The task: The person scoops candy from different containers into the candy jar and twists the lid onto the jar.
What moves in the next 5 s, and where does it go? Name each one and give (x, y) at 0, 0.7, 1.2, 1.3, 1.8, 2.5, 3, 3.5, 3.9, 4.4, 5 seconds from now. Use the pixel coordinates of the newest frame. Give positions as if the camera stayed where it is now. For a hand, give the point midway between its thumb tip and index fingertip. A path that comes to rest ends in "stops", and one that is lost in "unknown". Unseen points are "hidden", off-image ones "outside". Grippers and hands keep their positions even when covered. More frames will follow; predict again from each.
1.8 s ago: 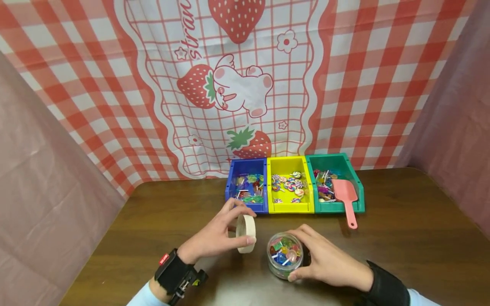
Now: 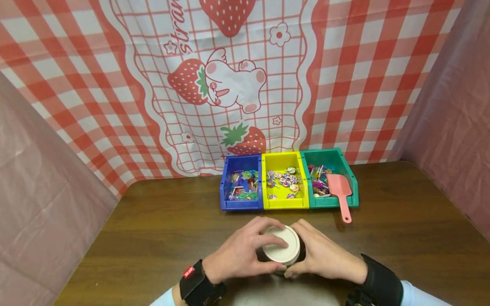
left hand: (289, 256) (287, 250) (284, 245) stops
right hand: (289, 252) (291, 243) (292, 246) (293, 248) (293, 252) (292, 251) (294, 256) (290, 258) (282, 263) (292, 260) (297, 261)

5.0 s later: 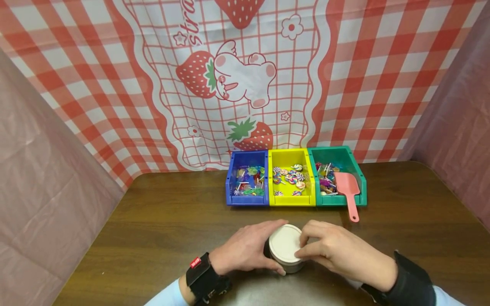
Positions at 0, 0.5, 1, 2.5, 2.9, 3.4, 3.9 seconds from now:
right hand: (304, 260) (296, 261) (294, 263) (297, 261) (299, 255) stops

